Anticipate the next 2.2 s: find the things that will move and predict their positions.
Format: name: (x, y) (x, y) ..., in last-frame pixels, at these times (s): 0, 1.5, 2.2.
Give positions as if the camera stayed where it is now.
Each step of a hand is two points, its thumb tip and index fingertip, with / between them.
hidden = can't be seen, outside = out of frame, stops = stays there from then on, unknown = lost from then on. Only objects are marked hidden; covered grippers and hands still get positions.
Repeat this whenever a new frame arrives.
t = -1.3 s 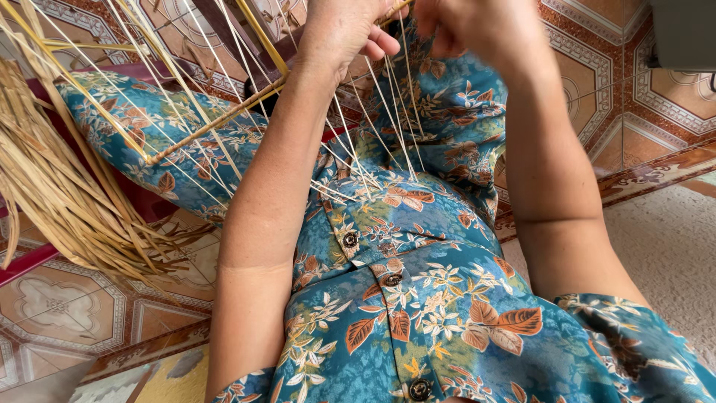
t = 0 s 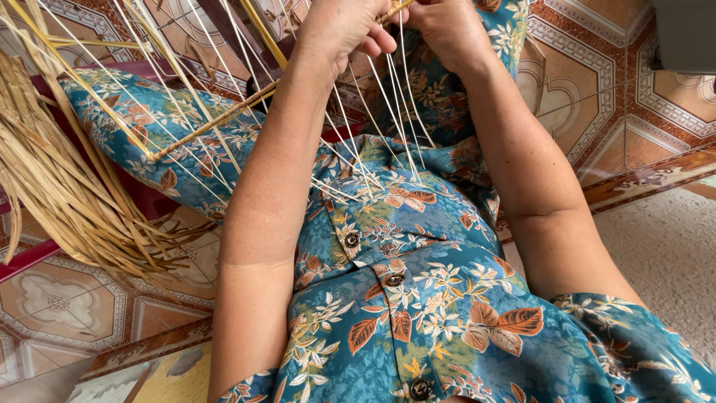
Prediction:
long dried straw strip: (394, 10) hidden (438, 22)
left hand: outside/(400, 7) outside/(395, 0) outside

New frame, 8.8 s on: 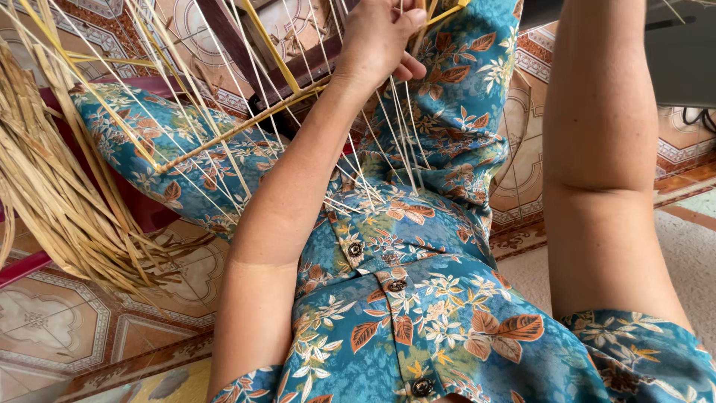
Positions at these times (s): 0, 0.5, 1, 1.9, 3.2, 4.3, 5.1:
long dried straw strip: (423, 28) hidden hidden (414, 33) (496, 67) (436, 34) (480, 39)
left hand: (419, 11)/(417, 10) (409, 14)/(415, 3) (412, 18)/(414, 23) (407, 15)/(410, 30) (430, 34)/(420, 18) (419, 28)/(422, 43) (425, 15)/(426, 14)

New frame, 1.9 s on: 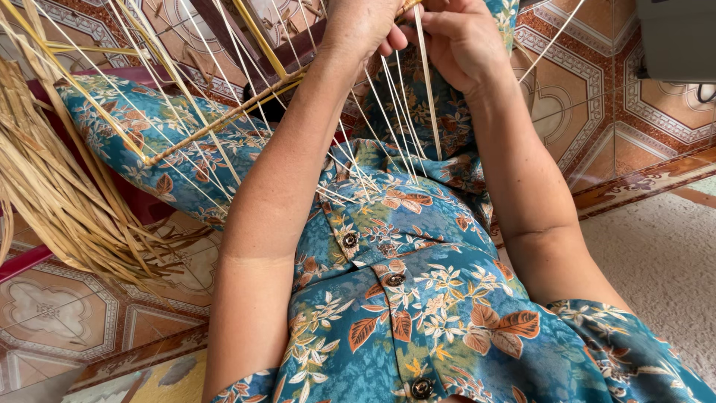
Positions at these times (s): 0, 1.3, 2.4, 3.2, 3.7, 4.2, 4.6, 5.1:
long dried straw strip: (409, 9) (498, 43) (433, 9) (481, 12) (466, 5) outside outside (452, 13)
left hand: outside/(406, 5) (426, 9)/outside (415, 3)/(419, 19) outside outside outside outside outside
right hand: (421, 15)/outside outside (438, 24)/(443, 12) outside/(554, 7) unknown

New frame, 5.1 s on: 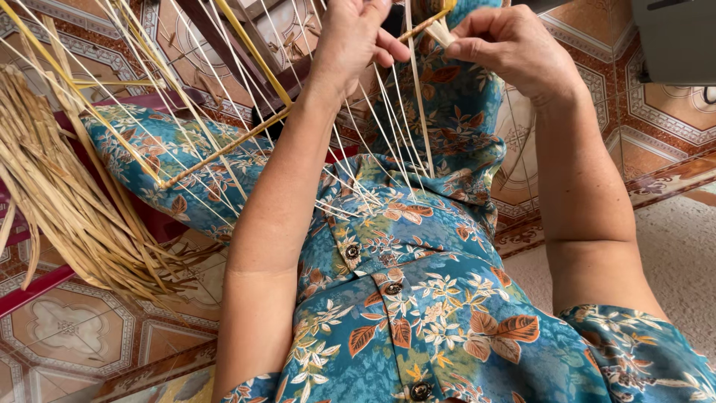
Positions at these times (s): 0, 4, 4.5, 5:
left hand: outside outside (400, 4)/(408, 14) unknown

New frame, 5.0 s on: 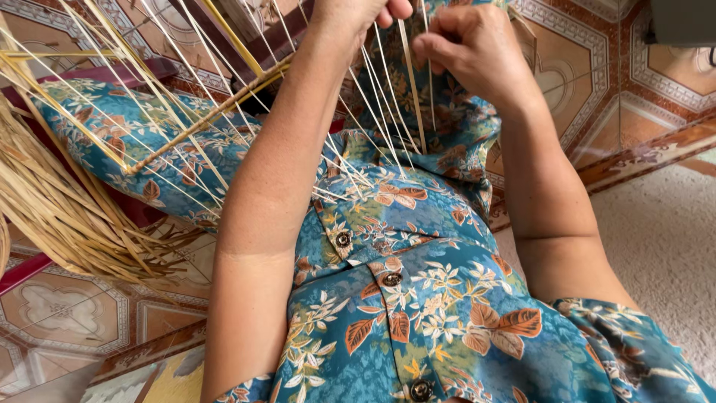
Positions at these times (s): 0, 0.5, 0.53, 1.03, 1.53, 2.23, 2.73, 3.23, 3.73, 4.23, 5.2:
right hand: (416, 43)/(425, 55) outside (444, 2)/outside outside outside outside unknown

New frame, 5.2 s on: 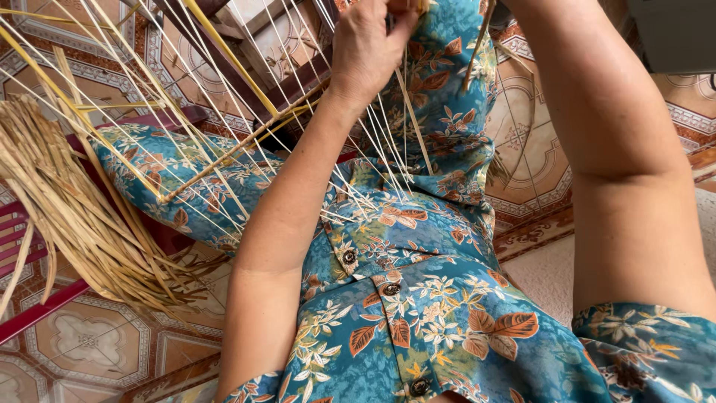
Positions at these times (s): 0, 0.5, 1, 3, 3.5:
left hand: (413, 10)/(406, 2) (420, 19)/outside (414, 18)/(414, 14) outside unknown

